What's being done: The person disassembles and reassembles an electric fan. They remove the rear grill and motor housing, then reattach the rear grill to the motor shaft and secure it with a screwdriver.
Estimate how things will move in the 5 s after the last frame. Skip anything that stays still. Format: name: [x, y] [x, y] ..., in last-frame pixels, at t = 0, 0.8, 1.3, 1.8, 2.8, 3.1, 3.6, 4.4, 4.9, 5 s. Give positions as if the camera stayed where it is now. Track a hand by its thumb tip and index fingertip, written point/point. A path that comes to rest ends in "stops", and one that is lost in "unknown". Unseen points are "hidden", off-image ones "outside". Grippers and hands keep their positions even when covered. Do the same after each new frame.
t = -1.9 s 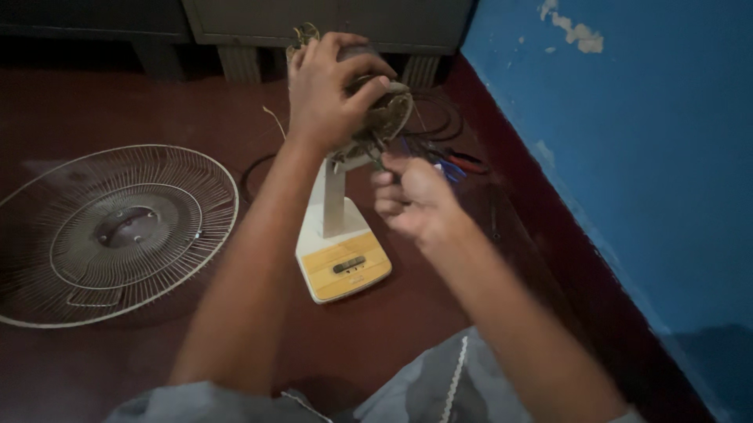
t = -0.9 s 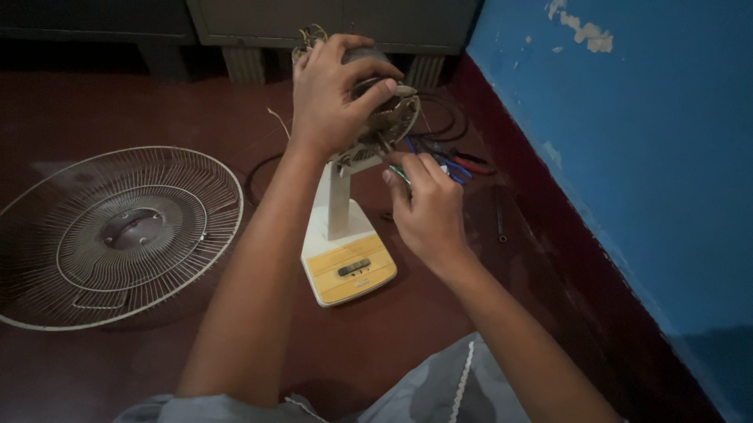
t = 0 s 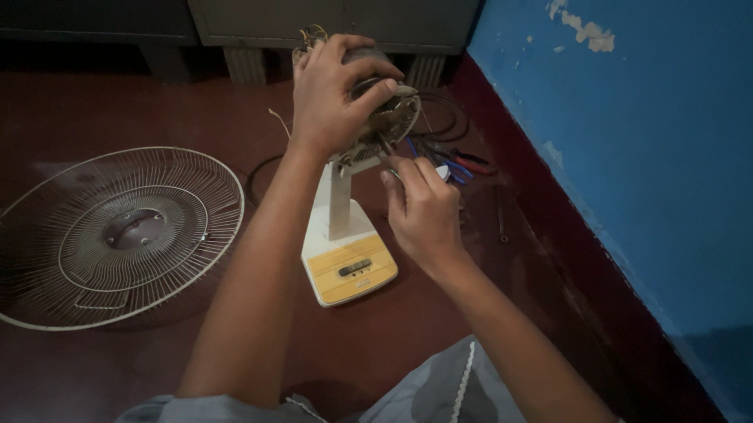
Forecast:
green-handled screwdriver: [394, 174] [391, 173] [411, 186] [389, 169] [387, 168] [384, 162] [398, 184] [383, 157] [364, 195] [371, 199]
right hand: [385, 173]/[385, 162] [392, 161]/[390, 161] [398, 179]/[404, 168] [384, 179]/[386, 165] [384, 177]/[389, 163] [389, 179]/[386, 166] [389, 165]/[390, 170] [394, 177]/[395, 169] [367, 192]/[373, 200] [374, 200]/[380, 205]

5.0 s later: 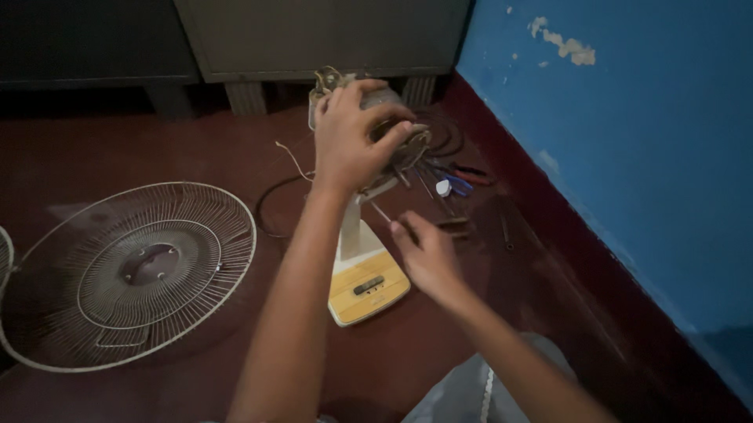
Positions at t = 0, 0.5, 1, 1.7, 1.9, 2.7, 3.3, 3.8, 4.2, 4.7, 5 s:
green-handled screwdriver: [389, 221] [399, 201] [392, 193] [423, 214] [465, 224] [475, 263] [450, 259] [441, 249] [449, 224] [438, 201] [450, 185]
left hand: [410, 127]/[404, 118] [408, 128]/[404, 116] [406, 128]/[402, 117] [403, 146]/[402, 117] [404, 148]/[402, 116] [423, 298]/[424, 289] [433, 266]/[430, 262] [428, 218]/[416, 211] [438, 221]/[432, 218] [436, 211]/[445, 197] [439, 201]/[442, 193]
right hand: [393, 221]/[397, 226] [392, 202]/[404, 196] [390, 199]/[401, 203] [426, 219]/[429, 222] [466, 231]/[466, 232] [467, 263]/[469, 268] [441, 265]/[442, 265] [433, 254]/[433, 255] [438, 235]/[439, 235] [427, 208]/[424, 201] [436, 191]/[436, 183]

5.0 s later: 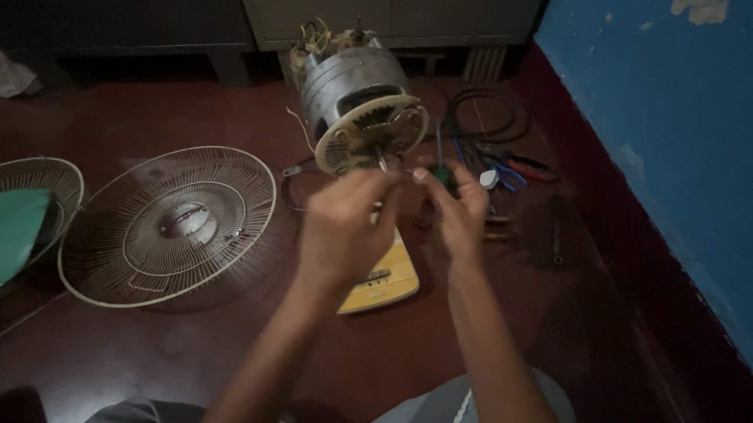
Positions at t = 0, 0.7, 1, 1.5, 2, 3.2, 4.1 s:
green-handled screwdriver: [441, 170] [431, 163] [431, 167] [430, 163] [422, 163] [423, 161] [433, 156]
table fan with exposed motor and white-yellow base: [365, 159] [358, 164] stops
left hand: [401, 186]/[402, 176] [416, 110]/[402, 69] [416, 110]/[401, 73] stops
right hand: [421, 175]/[426, 167] [412, 157]/[420, 146] [409, 152]/[418, 144] [407, 148]/[422, 143] [403, 149]/[407, 143] [402, 149]/[403, 158] [409, 151]/[421, 153]

